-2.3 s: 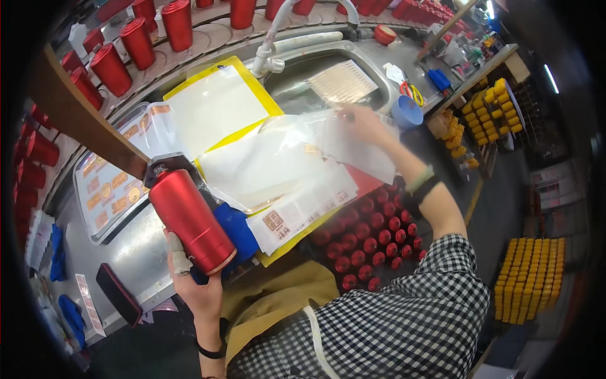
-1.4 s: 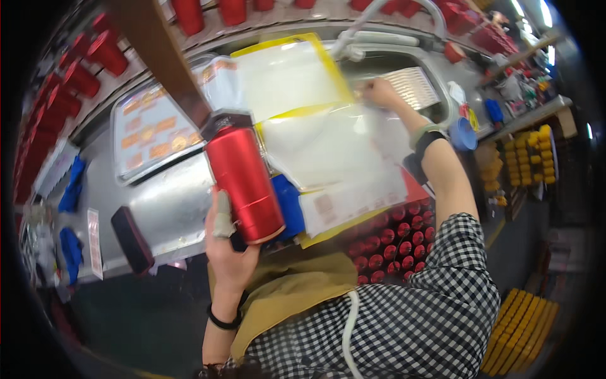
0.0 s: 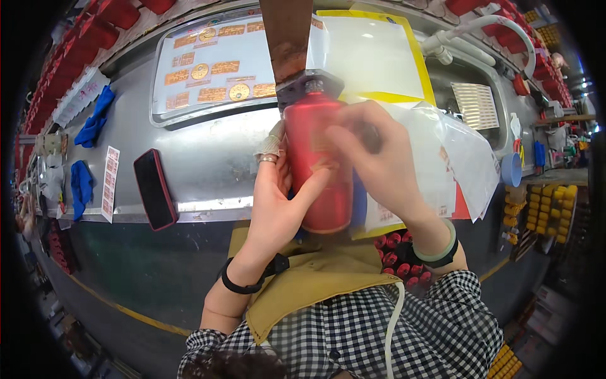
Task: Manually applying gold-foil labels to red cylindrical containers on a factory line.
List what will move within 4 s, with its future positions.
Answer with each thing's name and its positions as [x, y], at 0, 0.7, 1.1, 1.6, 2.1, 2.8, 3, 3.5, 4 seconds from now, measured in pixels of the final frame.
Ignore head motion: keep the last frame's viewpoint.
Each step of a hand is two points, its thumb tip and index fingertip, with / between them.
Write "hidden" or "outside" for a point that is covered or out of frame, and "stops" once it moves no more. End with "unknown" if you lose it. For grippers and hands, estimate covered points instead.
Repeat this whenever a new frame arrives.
small dark scraper card: [369, 138] [368, 136] [367, 134] [377, 127] [374, 133] [374, 133] [375, 135] [364, 114] [334, 74]
left hand: [326, 171]/[297, 126] [324, 172]/[295, 127] [325, 172]/[295, 127] [309, 145]/[285, 109] [311, 135]/[291, 101] [331, 175]/[291, 117] [315, 143]/[286, 105] [322, 146]/[288, 105] [322, 145]/[288, 106]

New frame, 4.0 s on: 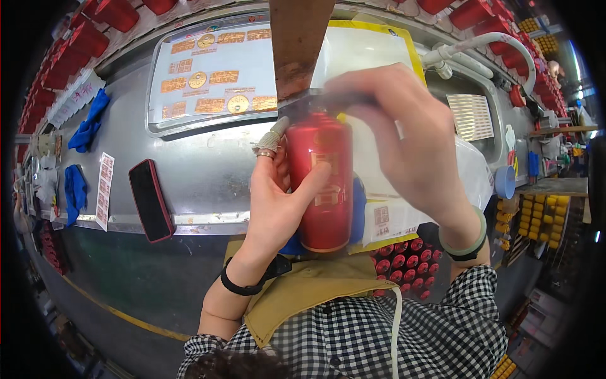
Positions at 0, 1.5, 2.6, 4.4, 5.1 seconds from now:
gold label with two large characters: [326, 173] [310, 167] [319, 167] hidden [387, 71]
small dark scraper card: [345, 99] [378, 169] hidden hidden [427, 131]
left hand: [326, 167]/[291, 123] [304, 157]/[295, 129] [314, 207]/[291, 139] [304, 186]/[285, 148] [288, 172]/[274, 136]
right hand: [364, 114]/[344, 93] [386, 163]/[384, 151] [362, 184]/[357, 176] [438, 113]/[441, 111] [402, 115]/[404, 99]

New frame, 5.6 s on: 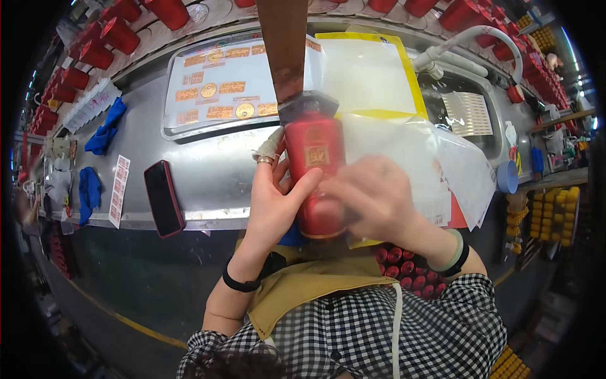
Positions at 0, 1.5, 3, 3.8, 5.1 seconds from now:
small dark scraper card: hidden [354, 120] [362, 140] [370, 145] [369, 164]
left hand: [315, 168]/[289, 131] [316, 166]/[288, 130] [304, 147]/[289, 120] [302, 153]/[289, 125] unknown
right hand: [329, 196]/[332, 179] [320, 119]/[326, 116] [322, 144]/[330, 118] [340, 140]/[339, 120] [333, 185]/[339, 124]

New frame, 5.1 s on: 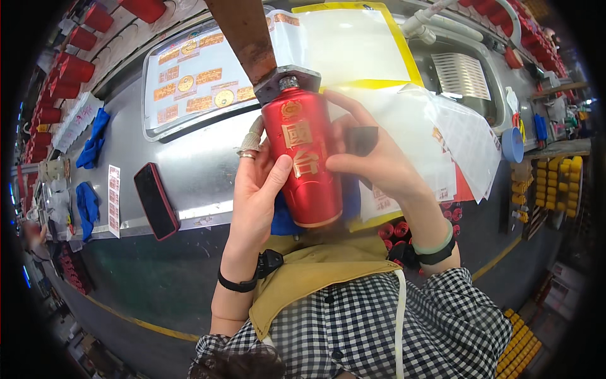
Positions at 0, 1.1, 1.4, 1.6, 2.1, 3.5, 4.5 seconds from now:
small dark scraper card: [362, 141] [348, 109] [316, 165] [317, 178] [319, 209] [341, 145] [302, 229]
right hand: [323, 168]/[324, 100] [360, 110]/[346, 96] [326, 200]/[313, 192] [297, 147]/[287, 134] [337, 208]/[327, 202] [351, 171]/[343, 164] [326, 203]/[315, 200]

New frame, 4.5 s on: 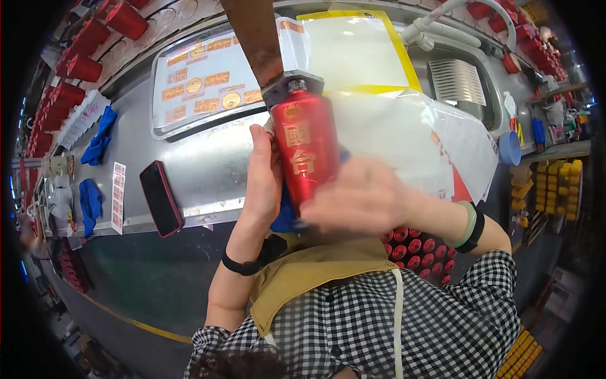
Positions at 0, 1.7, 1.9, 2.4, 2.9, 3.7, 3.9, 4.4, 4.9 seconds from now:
gold label with two large characters: [298, 142] [311, 142] [309, 144] [305, 140] [305, 140] [309, 140] [312, 139] [311, 136] [310, 132]
small dark scraper card: [305, 223] [272, 94] [280, 94] [351, 111] [345, 109] [297, 95] [286, 92] [331, 115] [377, 190]
left hand: [247, 124]/[297, 120] [247, 89]/[277, 91] [246, 123]/[276, 116] [300, 153]/[289, 122] [294, 152]/[296, 134] [259, 138]/[292, 130] [231, 142]/[281, 121] [234, 136]/[287, 123] [330, 206]/[324, 145]
right hand: [328, 199]/[318, 195] [298, 108]/[290, 91] [295, 105]/[290, 91] [354, 116]/[350, 105] [345, 114]/[340, 102] [323, 201]/[309, 199] [308, 103]/[302, 91] [341, 125]/[333, 122] [371, 194]/[378, 180]

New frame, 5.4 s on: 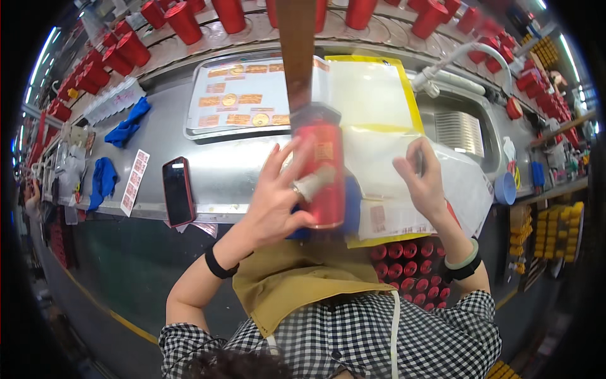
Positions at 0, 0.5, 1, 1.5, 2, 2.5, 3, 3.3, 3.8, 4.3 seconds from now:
small dark scraper card: [419, 162] hidden hidden hidden hidden hidden hidden hidden hidden [432, 164]
gold label strip with round emblem: [260, 119] [260, 119] [264, 112] [270, 115] [274, 112] [289, 107] [435, 120] [433, 131] [458, 110] [401, 160]
left hand: [327, 220]/[325, 172] [282, 140]/[267, 128] [277, 134]/[267, 121] [278, 139]/[265, 131] [276, 146]/[261, 131] [266, 151]/[248, 125] [267, 185]/[249, 156] [270, 197]/[252, 167] [330, 237]/[302, 177] [338, 225]/[299, 167]
right hand: [394, 160]/[407, 161] [306, 100]/[306, 90] [293, 114]/[298, 96] [288, 101]/[290, 94] [288, 107]/[288, 90] [326, 84]/[330, 75] [446, 126]/[452, 133] [443, 138]/[449, 136] [474, 108]/[468, 102] [423, 154]/[417, 145]

